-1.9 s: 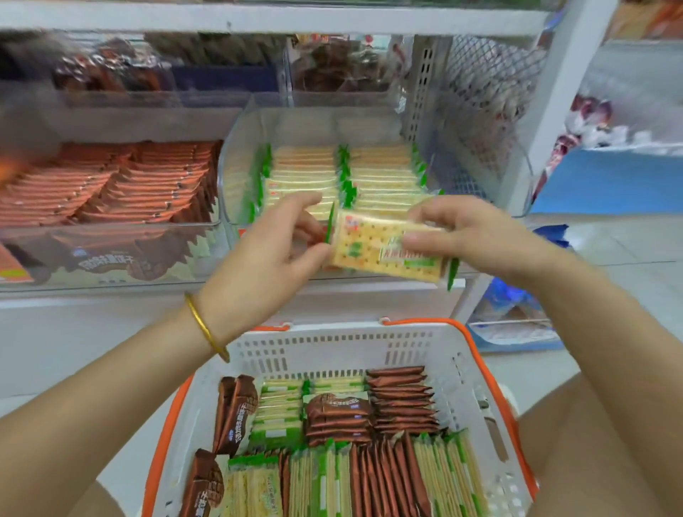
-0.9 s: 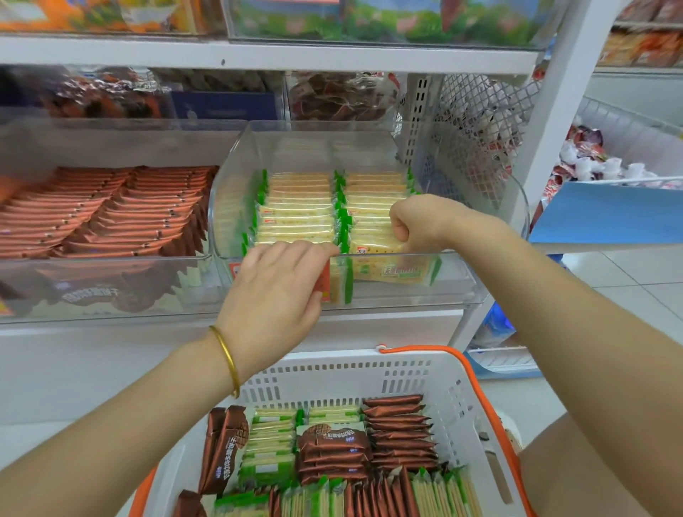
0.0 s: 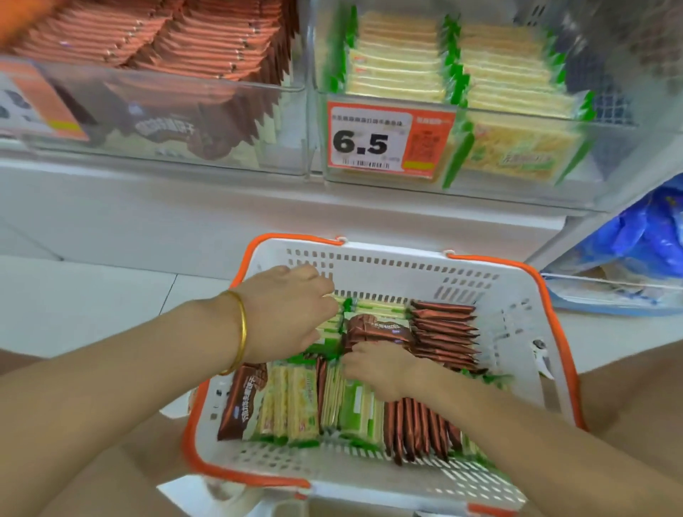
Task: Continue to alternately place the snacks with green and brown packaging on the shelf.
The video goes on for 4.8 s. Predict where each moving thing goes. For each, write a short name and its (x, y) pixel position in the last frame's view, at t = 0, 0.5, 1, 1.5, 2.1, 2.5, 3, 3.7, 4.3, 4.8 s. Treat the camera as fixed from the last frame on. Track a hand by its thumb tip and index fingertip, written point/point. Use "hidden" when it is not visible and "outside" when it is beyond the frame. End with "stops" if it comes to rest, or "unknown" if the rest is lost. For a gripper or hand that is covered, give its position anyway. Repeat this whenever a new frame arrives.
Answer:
green-edged cracker pack: (365, 405) (368, 360) (454, 270) (550, 99) (524, 159) (524, 159) (524, 159) (524, 159) (524, 159) hidden
green-edged cracker pack: hidden (380, 404) (380, 404) (380, 404) (380, 404) (380, 404) (367, 426) (452, 292) (599, 74) (560, 124)
left hand: (328, 322)/(341, 303) (356, 314)/(362, 287) (429, 249)/(440, 222) (438, 172)/(459, 114) (409, 176)/(447, 138) (331, 315)/(347, 291) (340, 334)/(355, 313) (403, 270)/(410, 259) (527, 61)/(539, 39) (507, 94)/(516, 88)
right hand: (375, 377)/(343, 367) (374, 342)/(371, 339) (474, 269)/(471, 258) (560, 112)/(573, 85) (562, 102)/(580, 78) (380, 301)/(373, 300) (389, 406)/(361, 393) (454, 287)/(455, 269) (580, 92)/(591, 68) (565, 110)/(562, 106)

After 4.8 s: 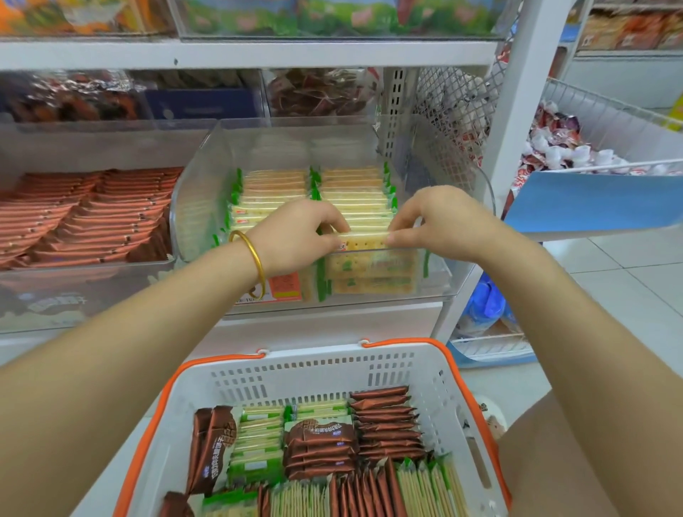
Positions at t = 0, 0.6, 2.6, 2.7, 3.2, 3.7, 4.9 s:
green-edged cracker pack: (371, 254) (371, 273) (363, 278) stops
green-edged cracker pack: hidden hidden (280, 507) (296, 473) (356, 347) (314, 277) (263, 155)
left hand: (340, 232)/(349, 224) (352, 233)/(339, 259) (231, 467)/(236, 438) (262, 450)/(264, 414) (344, 343)/(347, 326) (266, 274)/(252, 220) (253, 247)/(244, 264)
right hand: (383, 237)/(385, 232) (401, 245)/(406, 243) (270, 480)/(272, 465) (292, 441)/(292, 426) (355, 356)/(351, 321) (321, 286)/(326, 259) (284, 142)/(291, 126)

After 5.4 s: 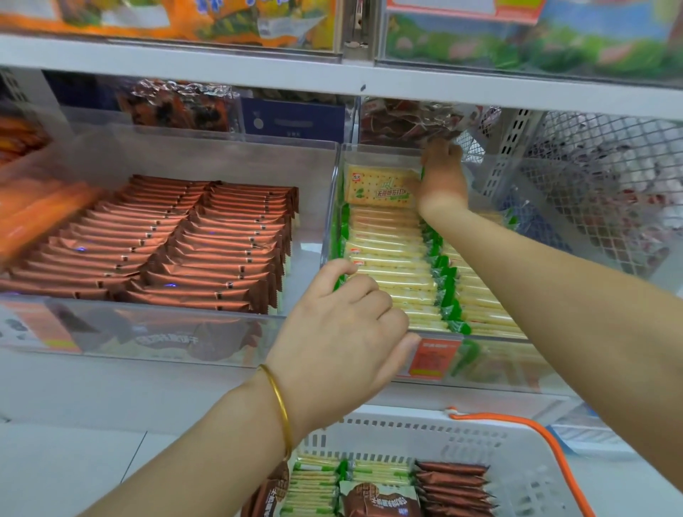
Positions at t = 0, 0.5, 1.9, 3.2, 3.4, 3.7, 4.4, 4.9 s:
green-edged cracker pack: hidden hidden outside (396, 198) (384, 191) stops
left hand: (413, 321)/(381, 327) (467, 404)/(455, 375) outside/(443, 485) (399, 300)/(370, 312) (395, 299)/(370, 313) (398, 298)/(373, 313) (474, 384)/(450, 357) outside
right hand: (408, 177)/(430, 149) (520, 381)/(532, 386) (506, 484)/(520, 491) (407, 195)/(423, 172) (397, 182)/(419, 164) (403, 184)/(433, 166) (517, 354)/(538, 366) outside

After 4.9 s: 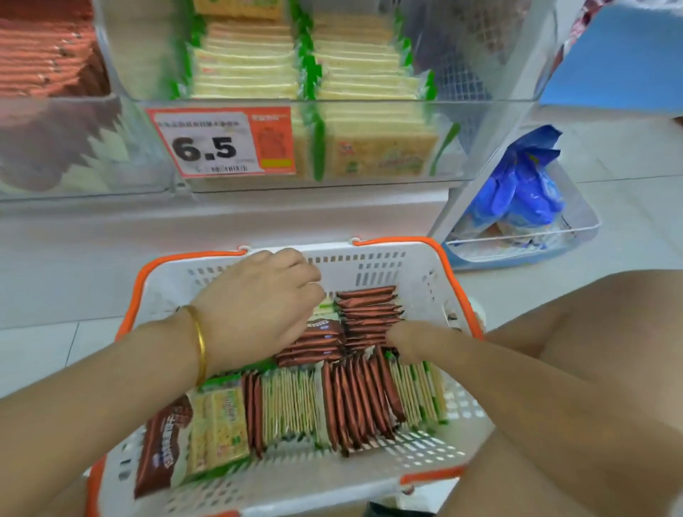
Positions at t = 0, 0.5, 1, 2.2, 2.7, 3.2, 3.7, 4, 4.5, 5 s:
green-edged cracker pack: (403, 392) (400, 378) (327, 272) outside outside stops
green-edged cracker pack: hidden hidden hidden hidden hidden hidden (419, 395) (417, 396) (352, 291) (286, 133)
left hand: (308, 309)/(301, 310) (319, 307)/(311, 309) (337, 321)/(318, 260) (191, 70)/(200, 102) (191, 74)/(203, 95) (240, 114)/(249, 105) (303, 354)/(314, 343) (299, 352)/(308, 344) (343, 324)/(347, 269) (237, 90)/(239, 47)
right hand: (404, 360)/(406, 357) (402, 334)/(404, 338) (349, 240)/(341, 253) outside outside outside (411, 360)/(405, 354) (418, 349)/(414, 358) (387, 261)/(385, 263) (341, 135)/(342, 140)

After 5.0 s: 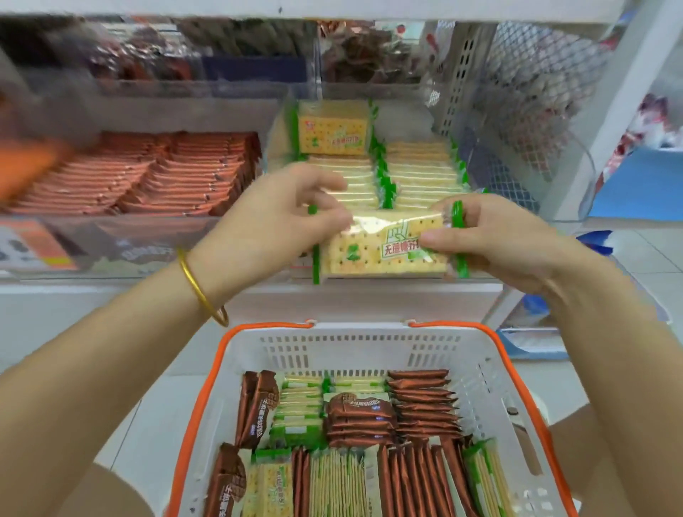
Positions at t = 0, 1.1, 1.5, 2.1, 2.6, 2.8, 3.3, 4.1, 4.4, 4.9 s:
green-edged cracker pack: (386, 245) (331, 136) (326, 137) (326, 137) (326, 137) (326, 137) (326, 137) (326, 137) hidden hidden
green-edged cracker pack: hidden hidden hidden (484, 480) (491, 497) (491, 496) (465, 420) (384, 132) (331, 141) (329, 141)
left hand: (351, 214)/(354, 187) (320, 190)/(311, 203) (340, 198)/(329, 201) (407, 412)/(395, 398) (399, 414)/(386, 405) (398, 416)/(385, 406) (416, 409)/(416, 377) (333, 176)/(329, 164) (335, 213)/(316, 221) (335, 216)/(318, 220)
right hand: (423, 246)/(417, 242) (347, 133)/(381, 118) (361, 144)/(377, 129) (479, 411)/(468, 407) (489, 442)/(478, 449) (488, 439)/(477, 444) (478, 364)/(480, 378) (402, 138)/(418, 130) (345, 137)/(370, 119) (347, 143)/(382, 127)

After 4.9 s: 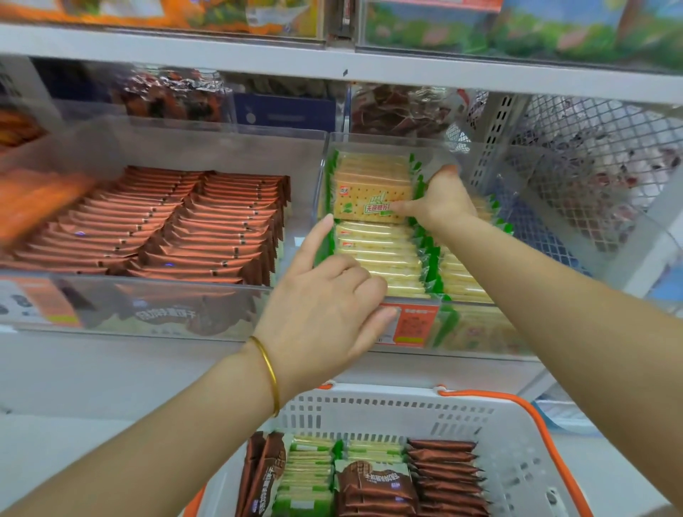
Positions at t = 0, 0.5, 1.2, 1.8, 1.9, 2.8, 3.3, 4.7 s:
green-edged cracker pack: outside outside outside (501, 357) (499, 248) (374, 207) stops
brown chocolate biscuit pack: (375, 476) (375, 476) (375, 476) (375, 476) (375, 476) (375, 476) (375, 476) (345, 461)
left hand: (389, 298)/(362, 294) (470, 436)/(463, 402) outside/(435, 497) (432, 314)/(439, 264) (403, 245)/(391, 183) (389, 315)/(367, 295) (391, 329)/(384, 306) (327, 496)/(333, 440)
right hand: (389, 202)/(427, 188) (487, 463)/(486, 455) outside (514, 339)/(506, 312) (496, 233)/(508, 225) (387, 199)/(416, 177) (440, 252)/(462, 247) (352, 460)/(349, 469)

